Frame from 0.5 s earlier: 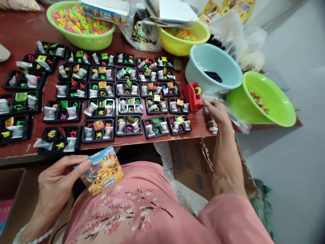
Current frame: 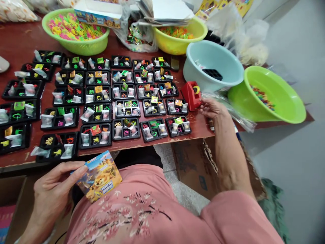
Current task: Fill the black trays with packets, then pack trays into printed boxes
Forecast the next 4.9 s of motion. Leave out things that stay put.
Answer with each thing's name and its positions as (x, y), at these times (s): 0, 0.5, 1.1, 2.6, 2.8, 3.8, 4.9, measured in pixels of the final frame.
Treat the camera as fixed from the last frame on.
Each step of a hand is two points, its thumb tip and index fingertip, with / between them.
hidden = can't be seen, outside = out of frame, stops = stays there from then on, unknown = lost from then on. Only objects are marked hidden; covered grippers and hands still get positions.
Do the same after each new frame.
blue and yellow printed box: (100, 176) (98, 175) (85, 184) (26, 182) (32, 174) hidden (26, 163)
black tray with red packet: (57, 146) (57, 146) (57, 146) (54, 142) (53, 141) (45, 149) (48, 146)
left hand: (88, 166)/(84, 165) (86, 166)/(84, 165) (78, 179)/(79, 175) (49, 187)/(20, 169) (52, 180)/(25, 163) unknown

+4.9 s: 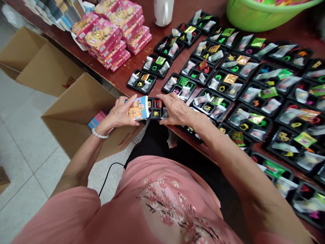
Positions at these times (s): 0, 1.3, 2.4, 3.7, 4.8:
blue and yellow printed box: (136, 108) (134, 109) (134, 109) (139, 109) (142, 119)
black tray with red packet: (155, 108) (153, 107) (153, 108) (156, 104) (152, 118)
left hand: (138, 125)/(137, 95) (136, 126)/(133, 96) (137, 127)/(133, 96) (140, 124)/(136, 96) (145, 135)/(141, 104)
right hand: (161, 121)/(155, 97) (159, 118)/(151, 96) (157, 119)/(150, 97) (154, 113)/(153, 98) (154, 119)/(161, 109)

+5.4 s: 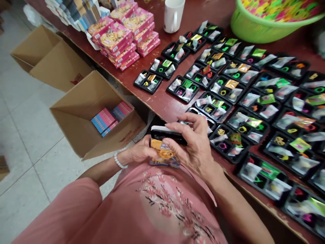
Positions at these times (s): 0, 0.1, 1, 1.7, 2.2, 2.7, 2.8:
blue and yellow printed box: (164, 150) (164, 152) (168, 152) (172, 157) (174, 155) (175, 157) (175, 158)
left hand: (160, 157)/(167, 145) (162, 160)/(169, 148) (163, 148)/(158, 137) (167, 145)/(164, 138) (172, 140)/(171, 139) (175, 142)/(170, 144) (175, 143)/(171, 145)
right hand: (165, 139)/(164, 127) (166, 142)/(164, 131) (176, 148)/(183, 139) (185, 152)/(186, 149) (184, 145)/(183, 145) (183, 145)/(182, 147) (183, 146)/(183, 148)

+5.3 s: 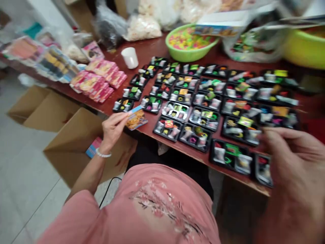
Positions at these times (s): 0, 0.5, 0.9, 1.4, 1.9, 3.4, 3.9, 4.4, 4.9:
blue and yellow printed box: (136, 118) (141, 119) (145, 118) (132, 129) (113, 121) hidden hidden (113, 106) (113, 106)
black tray with orange packet: (123, 106) (123, 106) (123, 106) (123, 106) (120, 105) (136, 120) stops
blue and yellow printed box: hidden hidden hidden hidden hidden outside outside (280, 186) (157, 154)
left hand: (124, 118)/(126, 114) (124, 119)/(126, 112) (126, 118)/(130, 114) (118, 139)/(103, 117) (108, 131)/(92, 112) unknown
right hand: (256, 129)/(255, 128) (128, 115)/(132, 109) (128, 116)/(135, 107) (120, 123)/(124, 120) (123, 111)/(125, 109) (258, 142)/(264, 139) unknown

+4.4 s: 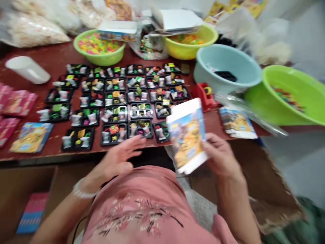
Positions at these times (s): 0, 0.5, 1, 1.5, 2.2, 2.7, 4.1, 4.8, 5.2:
blue and yellow printed box: (187, 136) (97, 165) (105, 163) (98, 159) (91, 166) (90, 179) (106, 181) (118, 175) (113, 173)
left hand: (130, 161)/(137, 139) (107, 176)/(124, 156) (116, 162)/(113, 155) (112, 162)/(114, 155) (102, 164)/(95, 152) (90, 166)/(94, 163) (104, 173)/(105, 168) (106, 165)/(106, 166) (107, 164)/(106, 163)
right hand: (200, 142)/(201, 142) (107, 163)/(115, 145) (108, 154)/(116, 150) (120, 148)/(124, 142) (118, 153)/(122, 138) (109, 154)/(109, 154) (116, 164)/(114, 164) (214, 98)/(218, 102) (203, 108)/(202, 114)

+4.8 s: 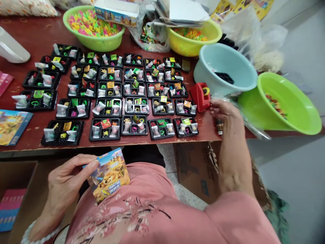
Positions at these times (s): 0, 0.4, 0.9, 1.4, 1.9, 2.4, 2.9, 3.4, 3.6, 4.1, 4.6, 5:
black tray with orange packet: (63, 133) (63, 133) (63, 133) (63, 133) (63, 133) (63, 133) (57, 129) (58, 134) (60, 137) (59, 137) (57, 136) (60, 135)
blue and yellow printed box: (108, 175) (107, 170) (92, 180) (78, 175) (58, 177) (44, 166) (46, 159) (43, 156) (44, 153) (41, 151) (42, 150) (49, 147)
left hand: (95, 162)/(95, 163) (97, 161)/(95, 160) (88, 172)/(92, 166) (55, 178)/(56, 168) (77, 190)/(64, 156) (64, 171)/(28, 154) (63, 164)/(34, 152) (62, 161)/(33, 148) (61, 163)/(29, 146) (57, 164)/(22, 141) (56, 163)/(24, 141) (61, 161)/(31, 138)
right hand: (212, 98)/(215, 103) (200, 107)/(199, 113) (85, 165)/(98, 146) (95, 177)/(101, 160) (59, 181)/(68, 178) (43, 172)/(45, 162) (52, 144)/(59, 119) (61, 146)/(58, 121) (69, 149)/(52, 128) (73, 146)/(45, 130) (60, 135)/(58, 126) (60, 136)/(59, 136)

